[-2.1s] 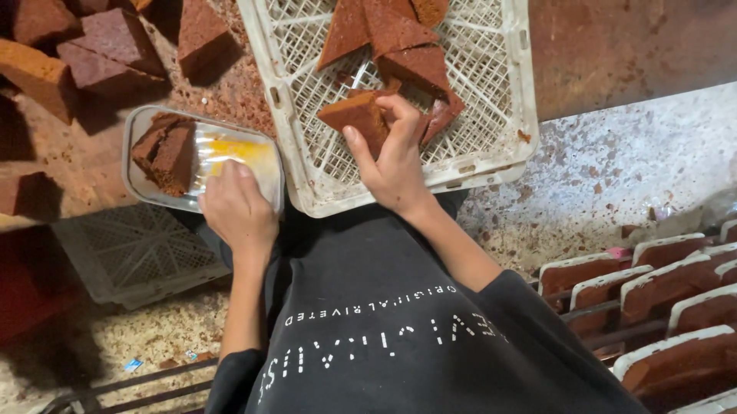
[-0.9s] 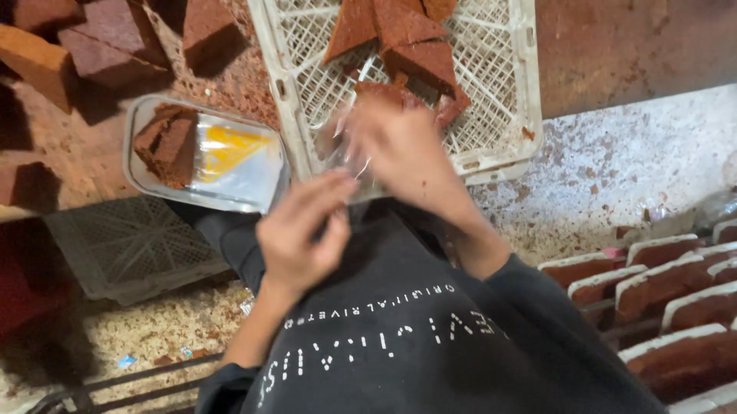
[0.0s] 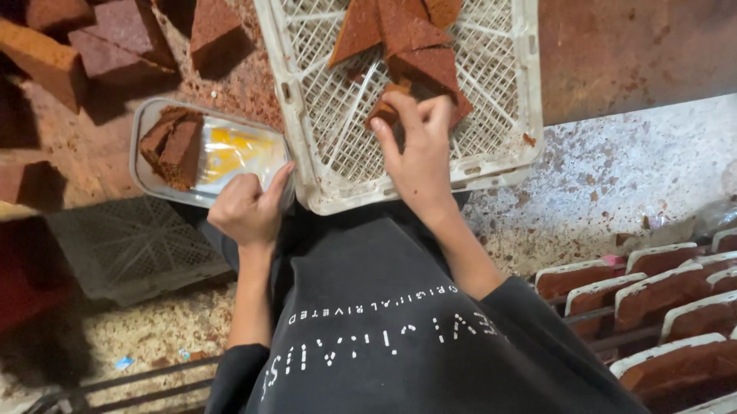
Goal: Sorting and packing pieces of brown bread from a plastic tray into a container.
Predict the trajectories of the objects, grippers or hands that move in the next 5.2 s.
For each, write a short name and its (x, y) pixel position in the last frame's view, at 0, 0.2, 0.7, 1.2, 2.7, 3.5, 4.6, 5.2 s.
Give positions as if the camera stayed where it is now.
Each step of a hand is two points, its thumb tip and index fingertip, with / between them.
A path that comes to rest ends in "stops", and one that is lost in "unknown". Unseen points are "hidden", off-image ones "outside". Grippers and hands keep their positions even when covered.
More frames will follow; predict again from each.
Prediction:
triangular brown bread piece: (389, 106) (392, 113) (277, 179) hidden hidden hidden hidden hidden
triangular brown bread piece: (428, 67) (428, 67) (428, 67) (428, 67) (267, 198) (299, 197) hidden hidden
triangular brown bread piece: hidden hidden hidden hidden (373, 89) (373, 89) (373, 89) (359, 74)
clear wrapper with yellow print: hidden hidden hidden (233, 164) (206, 163) (230, 162) hidden hidden
left hand: (287, 168)/(260, 202) (247, 182)/(245, 182) (272, 182)/(263, 146) (286, 180)/(280, 169) (262, 167)/(231, 134) (276, 171)/(263, 136) (285, 178)/(280, 174) (253, 187)/(250, 182)
right hand: (374, 120)/(386, 99) (381, 112)/(402, 107) (296, 198)/(278, 177) outside (298, 222)/(284, 208) (314, 209)/(292, 187) (426, 52)/(435, 12) (371, 85)/(375, 63)

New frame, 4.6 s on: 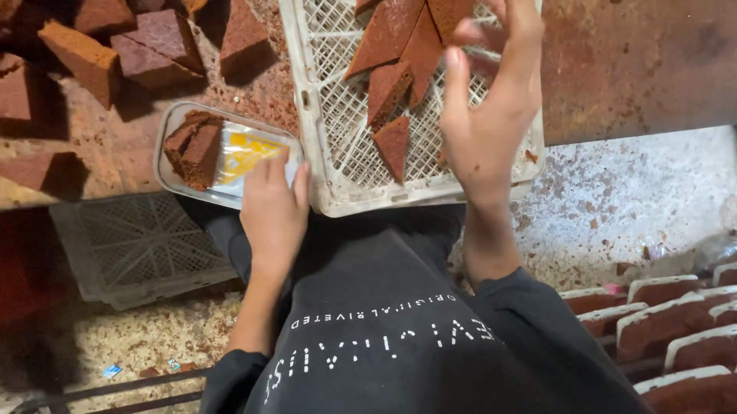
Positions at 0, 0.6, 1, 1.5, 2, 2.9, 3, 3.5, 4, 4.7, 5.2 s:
triangular brown bread piece: (389, 91) (380, 74) (291, 169) hidden hidden hidden hidden hidden hidden hidden hidden
triangular brown bread piece: (393, 145) (393, 145) (393, 145) (393, 145) (382, 131) hidden hidden hidden hidden hidden hidden
triangular brown bread piece: (375, 45) (375, 45) (375, 45) (375, 45) (375, 45) (375, 45) (377, 31) (383, 69) (410, 72) (330, 161) hidden
clear wrapper with yellow print: hidden hidden hidden hidden hidden (249, 160) (253, 158) (257, 156) (258, 153) (348, 172) hidden
left hand: (302, 171)/(297, 168) (270, 178)/(269, 173) (281, 173)/(271, 131) (300, 172)/(294, 168) (277, 179)/(268, 177) (301, 180)/(295, 165) (299, 172)/(285, 184) (304, 165)/(273, 203) (273, 170)/(284, 161) (356, 215)/(371, 185) (296, 157)/(271, 195)
right hand: (446, 52)/(458, 13) (391, 84)/(396, 65) (302, 194)/(294, 171) (428, 53)/outside (368, 142)/(397, 104) outside (327, 63)/(343, 43) (394, 73)/(402, 70) (418, 78)/(439, 48) (342, 161)/(327, 143) (344, 104)/(362, 68)

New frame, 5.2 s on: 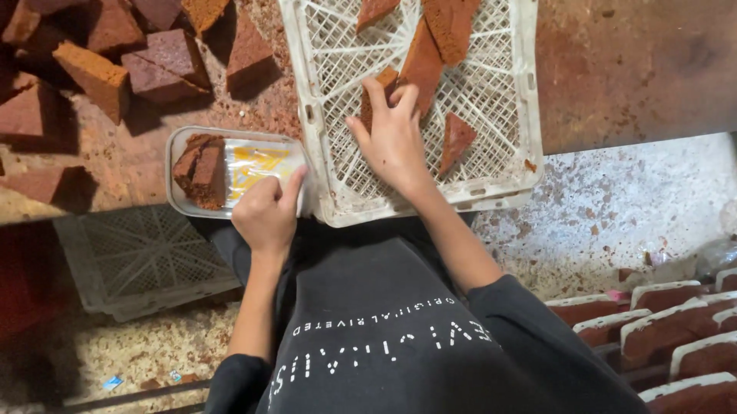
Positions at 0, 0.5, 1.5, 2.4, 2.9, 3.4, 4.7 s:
triangular brown bread piece: (378, 92) (344, 150) hidden hidden hidden hidden hidden
triangular brown bread piece: (375, 12) (375, 12) hidden (336, 151) (317, 170) (344, 158) hidden
triangular brown bread piece: (449, 30) (449, 30) (449, 30) (449, 30) (449, 30) (449, 30) (421, 83)
clear wrapper with yellow print: hidden hidden (262, 166) (266, 171) (262, 166) (364, 170) hidden
left hand: (300, 169)/(276, 206) (295, 189)/(297, 171) (295, 164)/(275, 199) (290, 192)/(292, 155) (295, 194)/(296, 145) (377, 228)/(403, 198) (273, 195)/(275, 188)
right hand: (347, 117)/(365, 83) (353, 179)/(372, 139) unknown

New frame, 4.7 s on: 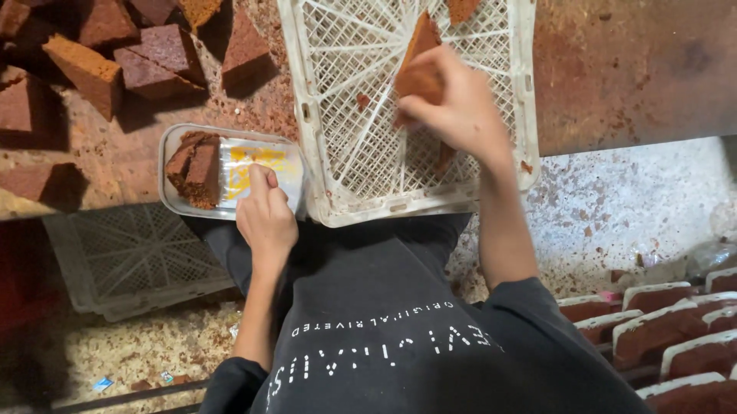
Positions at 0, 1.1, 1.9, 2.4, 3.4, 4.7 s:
triangular brown bread piece: (421, 80) (299, 175) (326, 183) hidden hidden hidden
triangular brown bread piece: hidden (367, 84) (367, 84) (367, 84) (382, 111) (301, 188)
clear wrapper with yellow print: (259, 170) (247, 136) (277, 122) hidden hidden hidden
left hand: (270, 193)/(272, 185) (280, 181)/(273, 133) (318, 186)/(325, 136) (298, 181)/(288, 167) (308, 184)/(288, 208) (277, 194)/(286, 172)
right hand: (407, 96)/(413, 64) (331, 196)/(318, 175) (335, 183)/(330, 176) (452, 19)/outside (385, 122)/(407, 115) (321, 205)/(317, 197)

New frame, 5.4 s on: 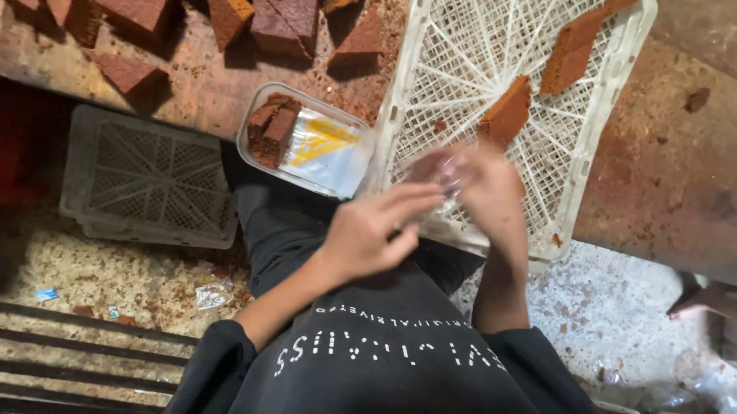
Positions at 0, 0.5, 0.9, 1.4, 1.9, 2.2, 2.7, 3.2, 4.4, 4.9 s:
triangular brown bread piece: (500, 124) (504, 114) (513, 127) (455, 117) (540, 94) (485, 136) (414, 134) hidden hidden hidden
triangular brown bread piece: (516, 98) (516, 98) (516, 98) (516, 98) (516, 98) (516, 98) (516, 98) (461, 97) (465, 124) (379, 166)
clear wrapper with yellow print: (326, 149) (329, 144) (322, 143) (313, 143) (317, 145) (313, 149) (421, 165) hidden hidden hidden
clear wrapper with yellow print: hidden hidden hidden hidden hidden hidden (319, 152) (321, 150) (333, 141) (330, 140)
left hand: (411, 224)/(434, 196) (371, 175)/(358, 161) (371, 170)/(359, 173) (352, 170)/(347, 164) (342, 177)/(360, 154) (348, 177)/(364, 145) (422, 223)/(449, 205) (364, 169)/(352, 176) (381, 166)/(349, 182) (347, 173)/(367, 148)
right hand: (448, 169)/(452, 148) (457, 126)/(477, 111) (496, 133)/(521, 108) (465, 102)/(479, 92) (566, 87)/(565, 78) (495, 142)/(523, 132) (415, 151)/(438, 127) (467, 89)/(490, 91) (459, 145)/(488, 119) (405, 188)/(419, 160)

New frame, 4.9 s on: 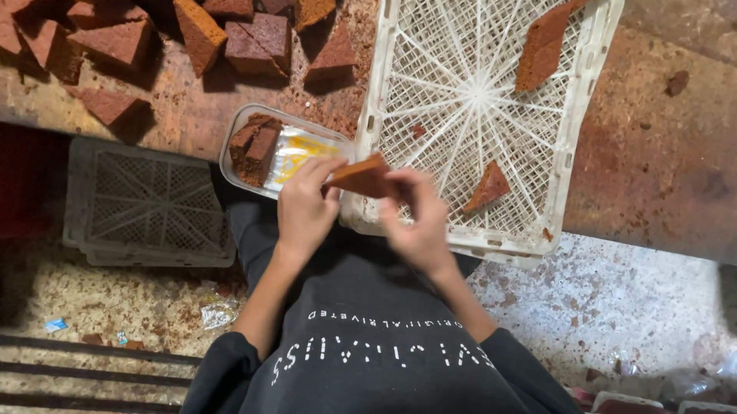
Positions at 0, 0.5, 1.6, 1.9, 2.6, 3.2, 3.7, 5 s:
triangular brown bread piece: (364, 177) (377, 174) (336, 187) (304, 170) hidden hidden hidden hidden
small triangular brown bread piece: (488, 187) (488, 187) (488, 187) (488, 187) (478, 191) (407, 137) (404, 137) (405, 142)
clear plastic container of wrappers and bread scraps: (287, 154) (287, 154) (287, 154) (287, 154) (266, 133) (274, 132) stops
clear wrapper with yellow print: (307, 158) (308, 159) (333, 158) (383, 156) hidden hidden hidden hidden
clear wrapper with yellow print: hidden hidden hidden (286, 171) (270, 142) stops
left hand: (329, 187)/(345, 162) (333, 187)/(350, 158) (348, 185)/(360, 136) (393, 235)/(420, 210) (314, 151)/(303, 154) (322, 146)/(316, 150) (323, 146)/(312, 162) (327, 156)/(321, 153)
right hand: (384, 198)/(395, 170) (388, 197)/(395, 179) (365, 200)/(366, 186) (391, 153)/(412, 129) (465, 180)/(495, 188) (422, 145)/(430, 133) (408, 120)/(429, 132) (405, 142)/(426, 133)

